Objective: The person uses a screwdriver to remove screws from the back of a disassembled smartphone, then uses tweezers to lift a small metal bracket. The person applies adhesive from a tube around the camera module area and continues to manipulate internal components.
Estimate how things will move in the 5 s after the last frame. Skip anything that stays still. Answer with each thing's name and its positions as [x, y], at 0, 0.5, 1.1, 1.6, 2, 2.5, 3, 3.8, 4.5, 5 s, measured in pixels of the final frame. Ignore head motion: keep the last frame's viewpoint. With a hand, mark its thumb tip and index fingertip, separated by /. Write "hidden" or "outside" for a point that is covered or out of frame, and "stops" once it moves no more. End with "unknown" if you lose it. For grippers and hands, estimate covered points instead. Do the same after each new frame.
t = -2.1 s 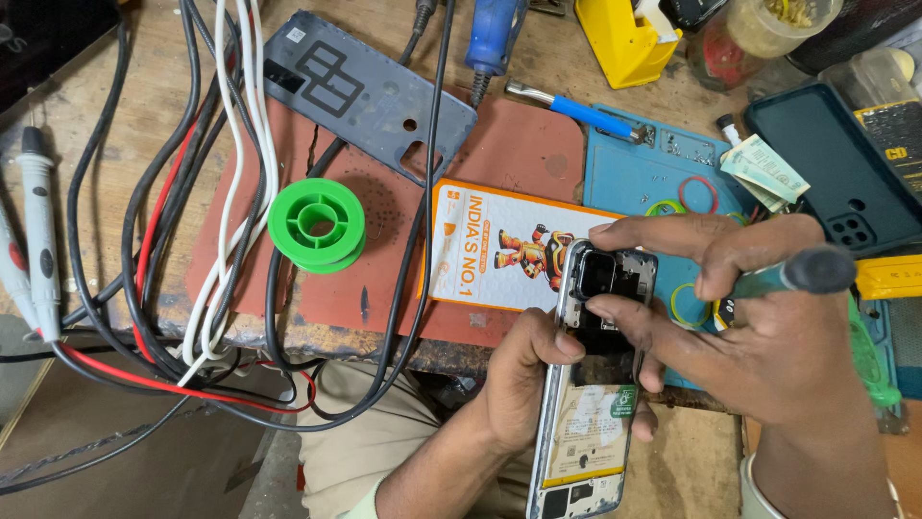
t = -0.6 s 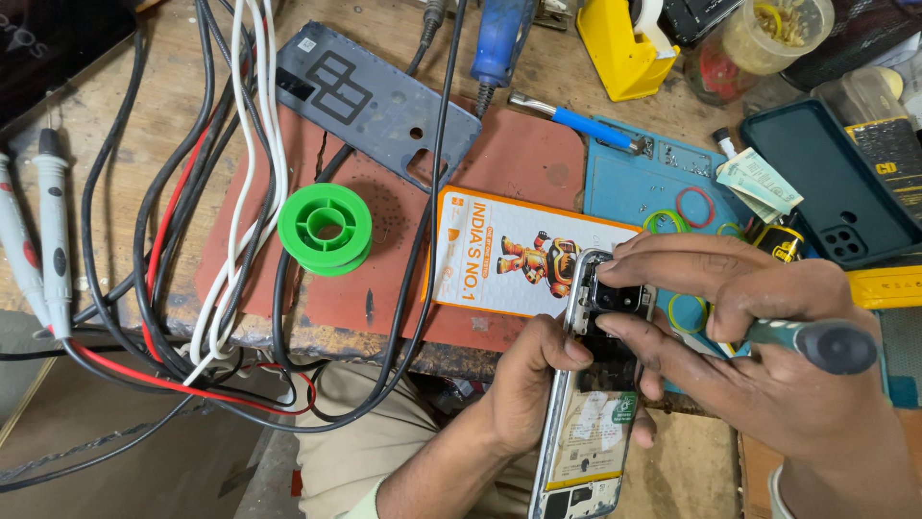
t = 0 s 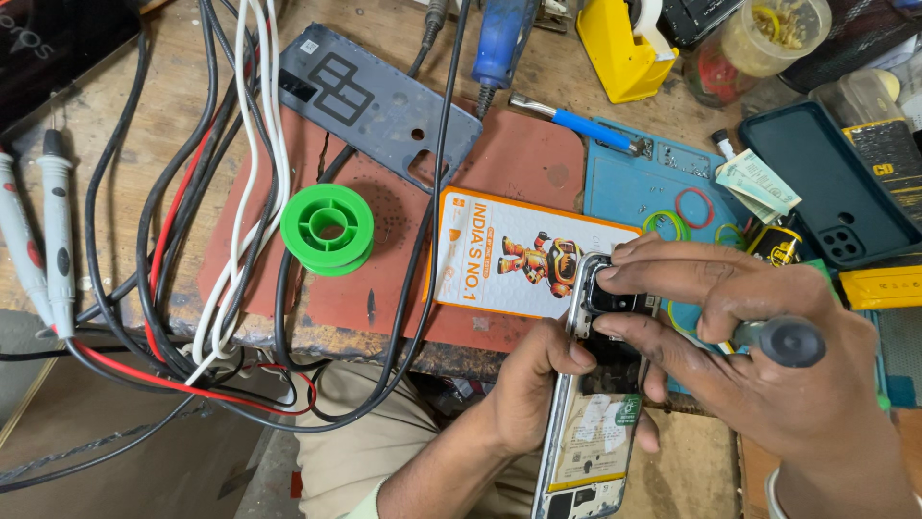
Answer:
smartphone with exposed internals: [595, 391] [601, 400] [624, 407] [641, 419] [648, 426] [647, 439] [647, 435] [644, 445] [572, 401] [528, 359]
green precision screwdriver: [761, 336] [754, 368] [732, 381] [828, 278] [794, 286] [793, 295] [794, 285] [801, 299] outside [766, 213]
left hand: [575, 346]/[639, 353] [545, 288]/[649, 294] [570, 292]/[641, 297] [611, 328]/[649, 271] [617, 342]/[663, 298] [629, 344]/[663, 325] [625, 338]/[655, 313] [630, 356]/[653, 319] [486, 304]/[572, 239] [434, 276]/[559, 261]
right hand: [655, 329]/[715, 300] [626, 336]/[709, 324] [654, 370]/[697, 349] [714, 338]/[775, 302] [680, 342]/[752, 317] [663, 370]/[742, 325] [673, 350]/[743, 315] [675, 359]/[746, 324] [818, 302]/[905, 293] [724, 214]/[757, 201]

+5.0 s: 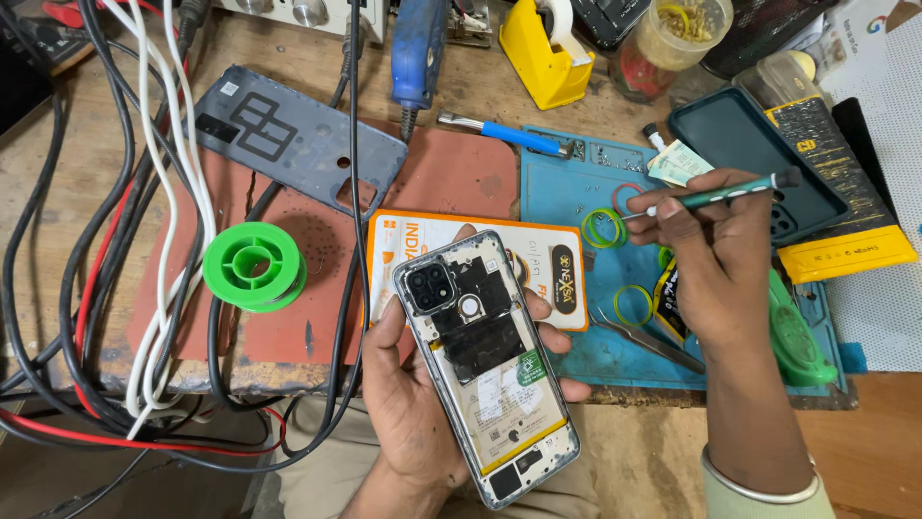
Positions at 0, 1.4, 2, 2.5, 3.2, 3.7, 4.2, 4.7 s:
smartphone with exposed internals: [487, 369] [528, 367] [530, 366] [528, 367] [531, 365] [523, 367] stops
green precision screwdriver: [709, 198] [591, 211] [590, 219] [592, 227] [555, 255] [546, 230] [528, 234] [537, 234]
left hand: [386, 297]/[507, 268] [437, 286]/[541, 267] [443, 284]/[540, 258] [444, 281]/[526, 245] [421, 292]/[505, 248] [409, 281]/[510, 241] [410, 284]/[534, 269] [418, 275]/[536, 259]
right hand: [670, 202]/[700, 187] [532, 242]/[676, 129] [534, 247]/[670, 147] [530, 257]/[681, 161] [511, 285]/[635, 185] [500, 270]/[619, 152] [491, 277]/[588, 149] [495, 276]/[613, 150]

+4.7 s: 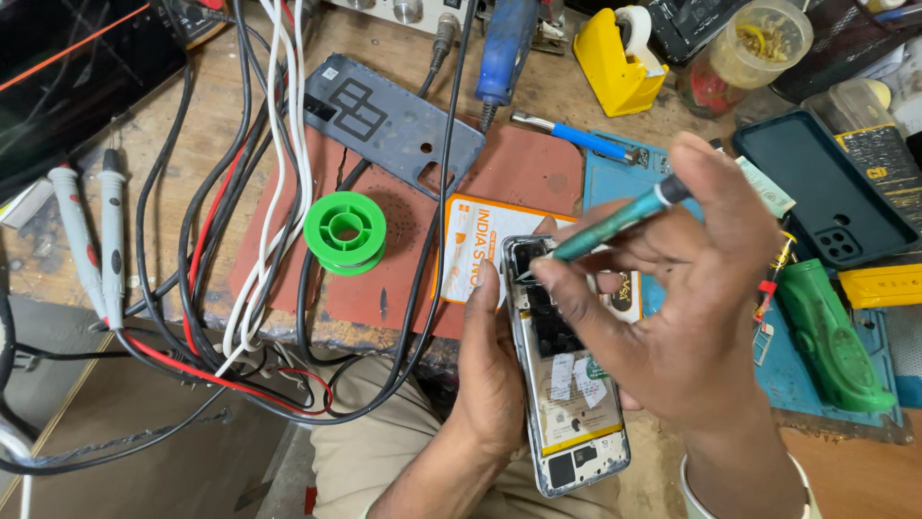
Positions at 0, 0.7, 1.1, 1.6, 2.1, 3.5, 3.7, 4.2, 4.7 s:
green precision screwdriver: [605, 229] [818, 184] [754, 187] [741, 184] [740, 182] [731, 212] [689, 229] stops
left hand: [474, 263]/[588, 259] [466, 275]/[579, 255] [458, 278]/[548, 231] [461, 278]/[542, 225] [459, 277]/[545, 228] [468, 279]/[561, 241] [470, 282]/[571, 258] [472, 277]/[583, 259] [474, 277]/[570, 243]
right hand: [554, 268]/[695, 152] [739, 217]/outside [708, 205]/[823, 160] [704, 200]/[809, 155] [703, 197]/[812, 148] [690, 225]/[846, 165] [649, 240]/[807, 179] [637, 247]/[788, 176] [635, 243]/[788, 170]

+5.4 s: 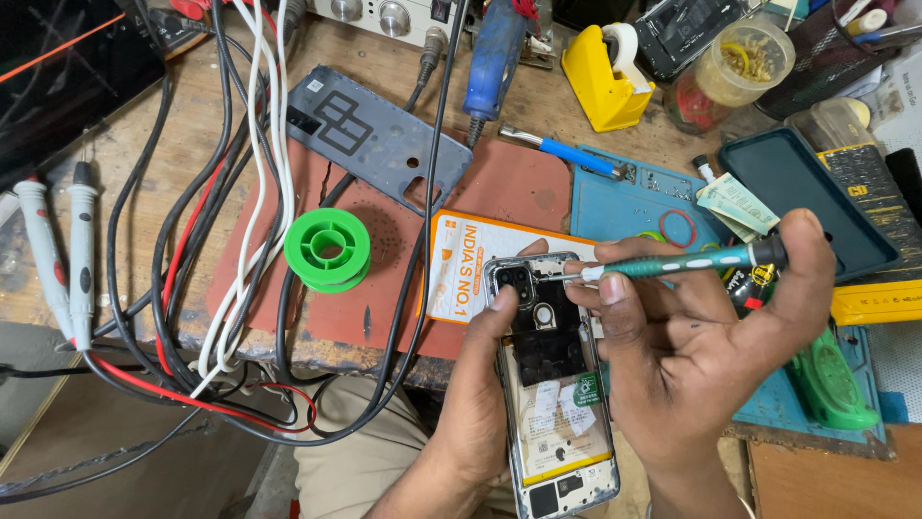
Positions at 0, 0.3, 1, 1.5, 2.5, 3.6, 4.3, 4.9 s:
smartphone with exposed internals: [552, 388] [564, 405] [578, 416] stops
green precision screwdriver: [671, 264] [697, 308] [727, 292] [704, 255] [698, 258] [700, 259] [703, 270] [616, 226]
left hand: [501, 291]/[553, 272] [539, 314]/[570, 277] [563, 329]/[582, 302] [565, 324]/[575, 283] [567, 323]/[577, 281] [565, 321]/[574, 279] [565, 322]/[574, 279] [487, 299]/[559, 261]
right hand: [616, 286]/[779, 238] [637, 318]/[820, 304] [673, 304]/[884, 270] [648, 267]/[816, 228] [653, 272]/[812, 236] [653, 272]/[813, 239] [643, 295]/[825, 261] [586, 264]/[679, 173]

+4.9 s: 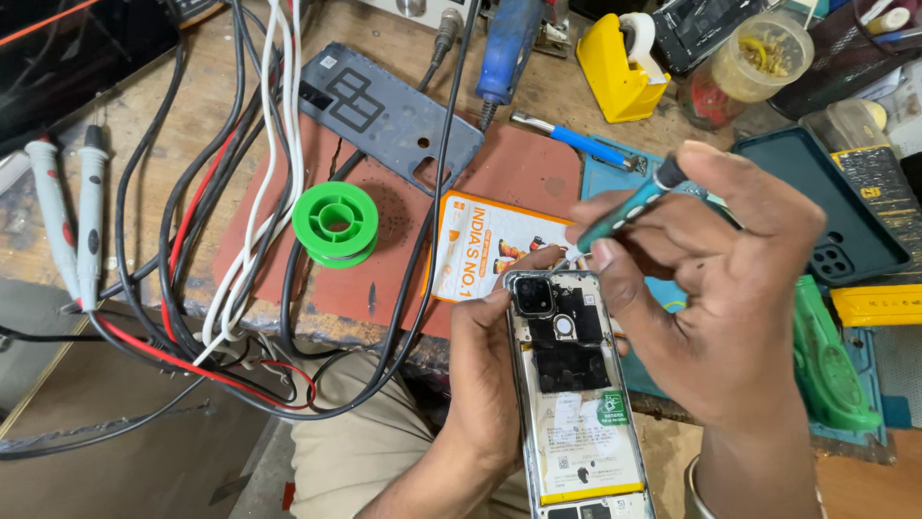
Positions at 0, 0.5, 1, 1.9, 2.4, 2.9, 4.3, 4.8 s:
smartphone with exposed internals: [576, 399] [566, 399] [566, 401] [564, 401] [563, 401] [563, 403] [560, 403] [555, 399]
green precision screwdriver: [625, 213] [649, 218] [625, 218] [681, 245] [678, 265] [640, 261] [624, 251] [702, 233]
right hand: [593, 251]/[692, 160] [598, 249]/[736, 159] [583, 275]/[720, 176] [620, 281]/[793, 224] [616, 299]/[793, 252] [596, 299]/[744, 231] [586, 299]/[718, 211] [670, 267]/[829, 211]

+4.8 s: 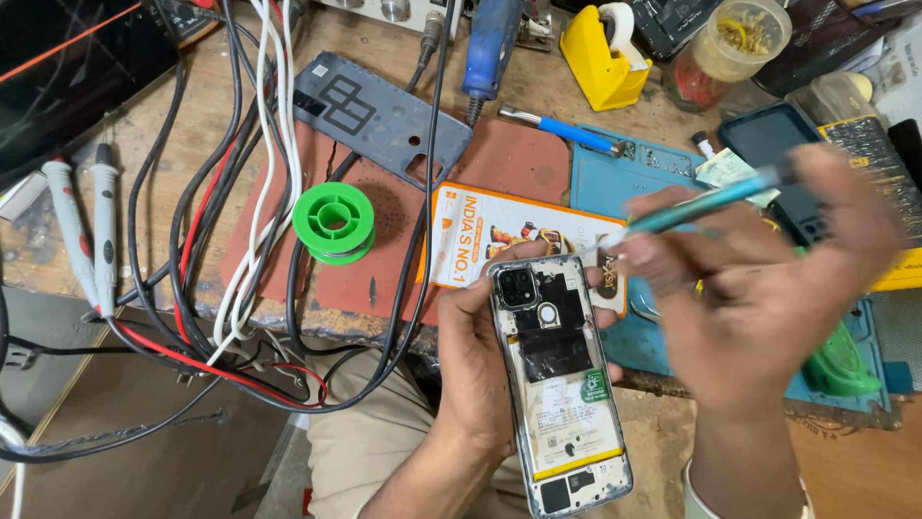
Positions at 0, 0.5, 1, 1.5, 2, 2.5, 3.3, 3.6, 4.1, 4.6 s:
smartphone with exposed internals: [559, 383] [528, 346] [539, 337] [543, 337] [545, 338] [546, 343] stops
green precision screwdriver: [691, 211] [761, 163] [744, 159] [759, 160] [712, 279] [685, 226] stops
left hand: [476, 275]/[548, 243] [422, 259]/[527, 231] [455, 267]/[547, 233] [466, 278]/[557, 238] [468, 280]/[564, 247] [473, 291]/[549, 268] [469, 298]/[538, 276] stops
right hand: [664, 247]/[813, 180] [719, 206]/[835, 158] [720, 191]/[818, 138] [723, 187]/[866, 136] [660, 302]/[823, 296] [638, 245]/[787, 237] [639, 253]/[787, 242] [641, 259]/[772, 250] [637, 253]/[778, 242] [637, 253]/[779, 239]

